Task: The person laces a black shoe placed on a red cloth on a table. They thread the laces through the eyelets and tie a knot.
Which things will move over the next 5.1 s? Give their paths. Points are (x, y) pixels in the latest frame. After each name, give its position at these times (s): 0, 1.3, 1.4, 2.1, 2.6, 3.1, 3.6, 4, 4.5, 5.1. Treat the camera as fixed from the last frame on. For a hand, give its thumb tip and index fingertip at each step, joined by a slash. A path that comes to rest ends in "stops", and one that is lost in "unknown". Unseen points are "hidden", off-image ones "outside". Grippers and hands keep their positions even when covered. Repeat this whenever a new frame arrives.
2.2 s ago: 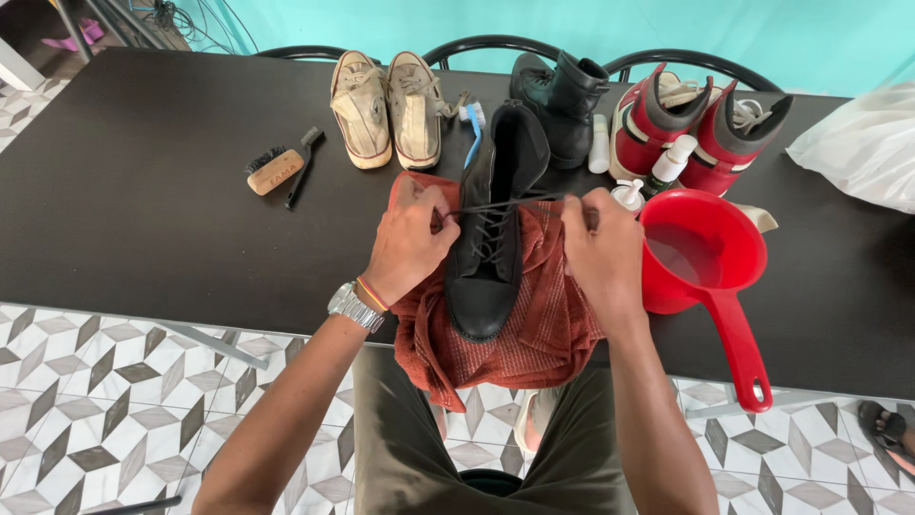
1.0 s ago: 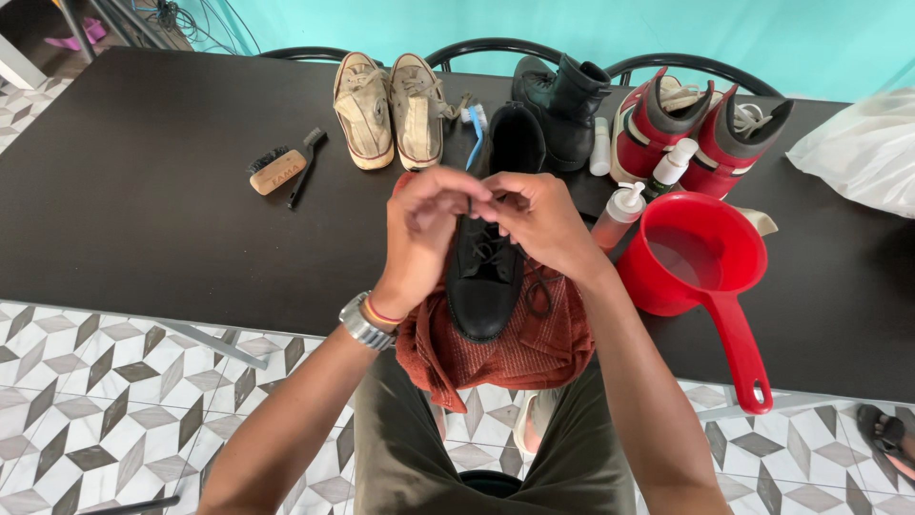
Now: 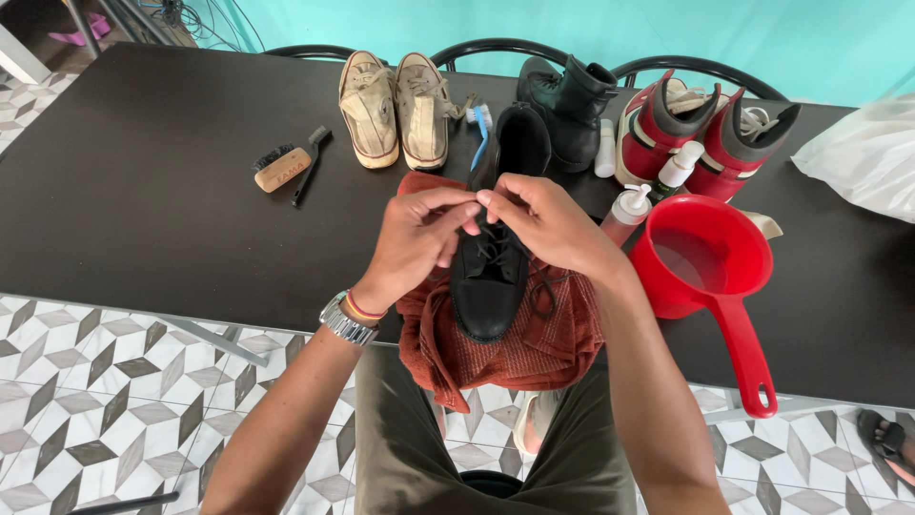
black shoelace: (490, 229) (492, 223) (492, 223) (496, 227) (500, 221) (492, 223) (499, 222) (516, 231) (521, 211) (503, 233)
left hand: (474, 211)/(484, 197) (479, 197)/(485, 194) (480, 196)/(486, 195) (510, 192)/(489, 194) (489, 194)/(475, 198) (477, 161)/(477, 138) (486, 164)/(480, 133) (517, 215)/(478, 199) (503, 227)/(477, 233) (494, 247)/(465, 243)
right hand: (489, 196)/(494, 217) (497, 207)/(493, 198) (496, 208)/(494, 197) (514, 204)/(507, 205) (598, 211)/(600, 216) (507, 204)/(504, 198) (538, 207)/(538, 211) (575, 210)/(561, 222) (697, 187)/(688, 189) (512, 239)/(531, 237)

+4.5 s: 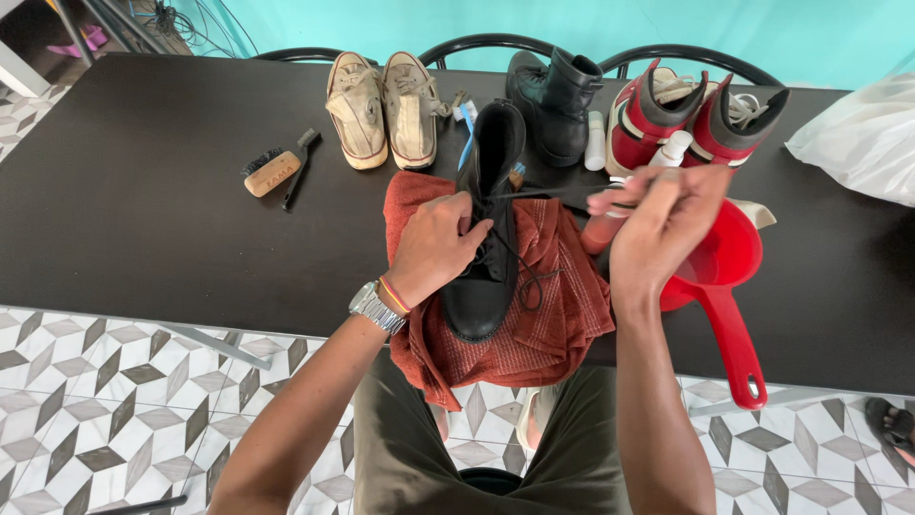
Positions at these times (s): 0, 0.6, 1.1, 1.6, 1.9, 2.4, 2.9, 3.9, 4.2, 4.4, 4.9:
black leather boot: (489, 229) (484, 227) (478, 221) (469, 219) (479, 218) (469, 216) stops
black shoelace: (500, 207) (488, 230) (474, 223) (462, 219) (463, 215) (460, 221) (440, 214) (462, 210) (461, 199) (460, 215) (464, 221)
left hand: (489, 224)/(463, 231) (479, 244)/(450, 241) (451, 225)/(441, 229) (437, 218)/(431, 222) (448, 219)/(451, 189) (521, 267)/(524, 262) (382, 172)/(405, 190) (428, 202)/(442, 191) (411, 198)/(429, 184) (427, 228)/(452, 167) (473, 233)/(484, 221)
right hand: (675, 177)/(665, 180) (497, 235)/(516, 233) (517, 197)/(512, 194) (524, 213)/(510, 194) (555, 211)/(543, 207) (549, 198)/(529, 198) (464, 248)/(484, 247) (539, 208)/(535, 236) (569, 180)/(563, 211) (506, 206)/(504, 231) (491, 214)/(500, 248)

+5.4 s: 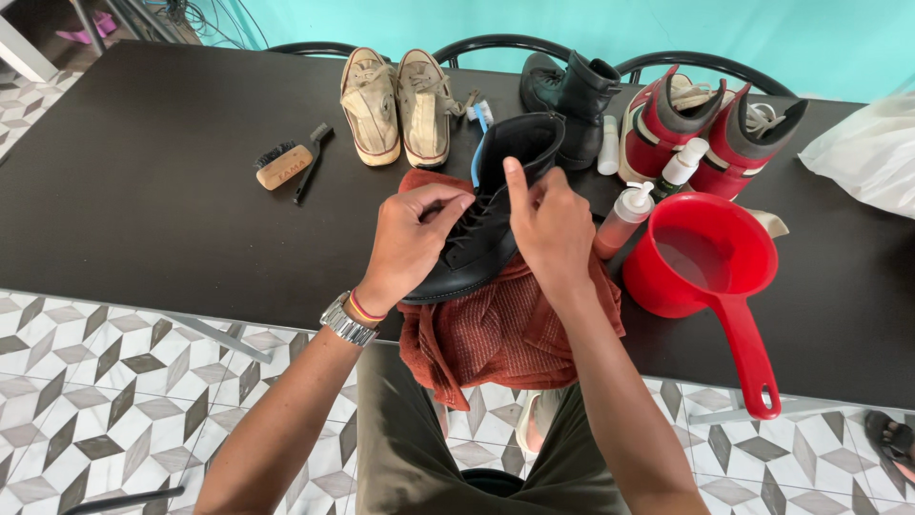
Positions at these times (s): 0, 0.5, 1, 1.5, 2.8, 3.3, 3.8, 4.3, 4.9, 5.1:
black leather boot: (486, 215) (482, 200) (492, 229) (496, 234) (501, 236) (495, 236) stops
black shoelace: (472, 215) (472, 212) (490, 224) (497, 224) (496, 226) stops
left hand: (462, 203)/(474, 200) (452, 181)/(454, 152) (479, 200)/(481, 196) (496, 198)/(504, 194) (483, 186)/(491, 179) (442, 148)/(451, 139) (471, 202)/(476, 196) (480, 197)/(485, 193) (497, 193)/(490, 196) (517, 190)/(490, 184)
right hand: (513, 164)/(531, 202) (521, 145)/(508, 167) (519, 168)/(504, 184) (528, 180)/(519, 196) (557, 178)/(544, 199) (522, 188)/(506, 179) (508, 187)/(500, 190) (508, 190)/(499, 192) (509, 195)/(497, 189) (519, 189)/(515, 194)

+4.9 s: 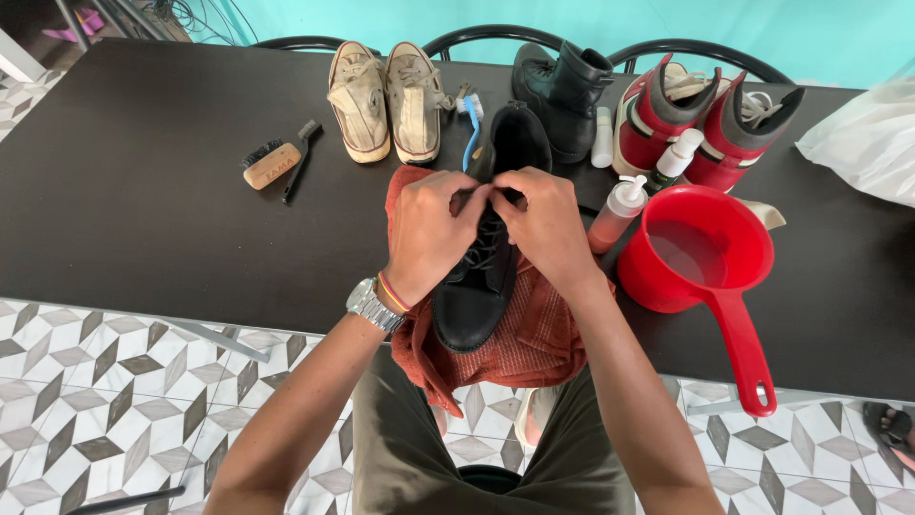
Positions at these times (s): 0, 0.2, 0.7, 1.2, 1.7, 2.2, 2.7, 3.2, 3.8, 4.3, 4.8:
black shoelace: (486, 229) (485, 230) (487, 241) (494, 192) (493, 186) (478, 220) (478, 222) (480, 233) (489, 212) (503, 194) (522, 183)
left hand: (487, 189)/(479, 193) (507, 186)/(480, 180) (496, 207)/(485, 176) (485, 179)/(482, 177) (484, 184)/(483, 178) (430, 219)/(456, 175) (430, 237)/(444, 227) (467, 174)/(468, 156) (409, 187)/(411, 181) (503, 253)/(518, 226) (509, 196)/(507, 188)
right hand: (499, 191)/(487, 185) (509, 185)/(505, 190) (509, 193)/(501, 186) (558, 170)/(561, 137) (586, 145)/(587, 128) (510, 178)/(502, 176) (515, 178)/(505, 173) (460, 261)/(451, 235) (564, 204)/(559, 237) (508, 229)/(520, 267) (541, 212)/(540, 214)

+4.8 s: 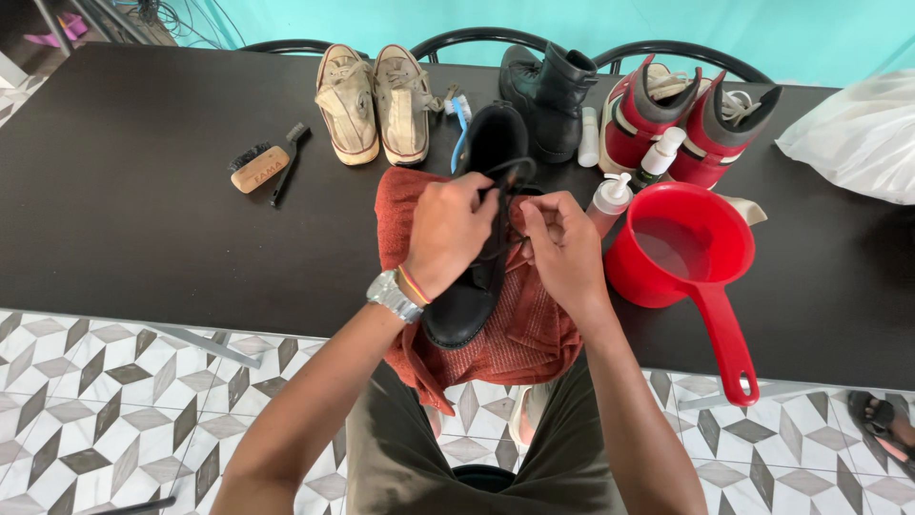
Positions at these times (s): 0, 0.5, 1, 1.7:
black shoelace: (508, 183) (481, 215) (481, 210) (478, 202)
left hand: (495, 196)/(493, 188) (474, 184)/(485, 187) (476, 189)/(489, 186) (443, 155)/(457, 163)
right hand: (526, 211)/(526, 213) (504, 204)/(501, 195) (499, 200)/(498, 194) (513, 175)/(522, 190)

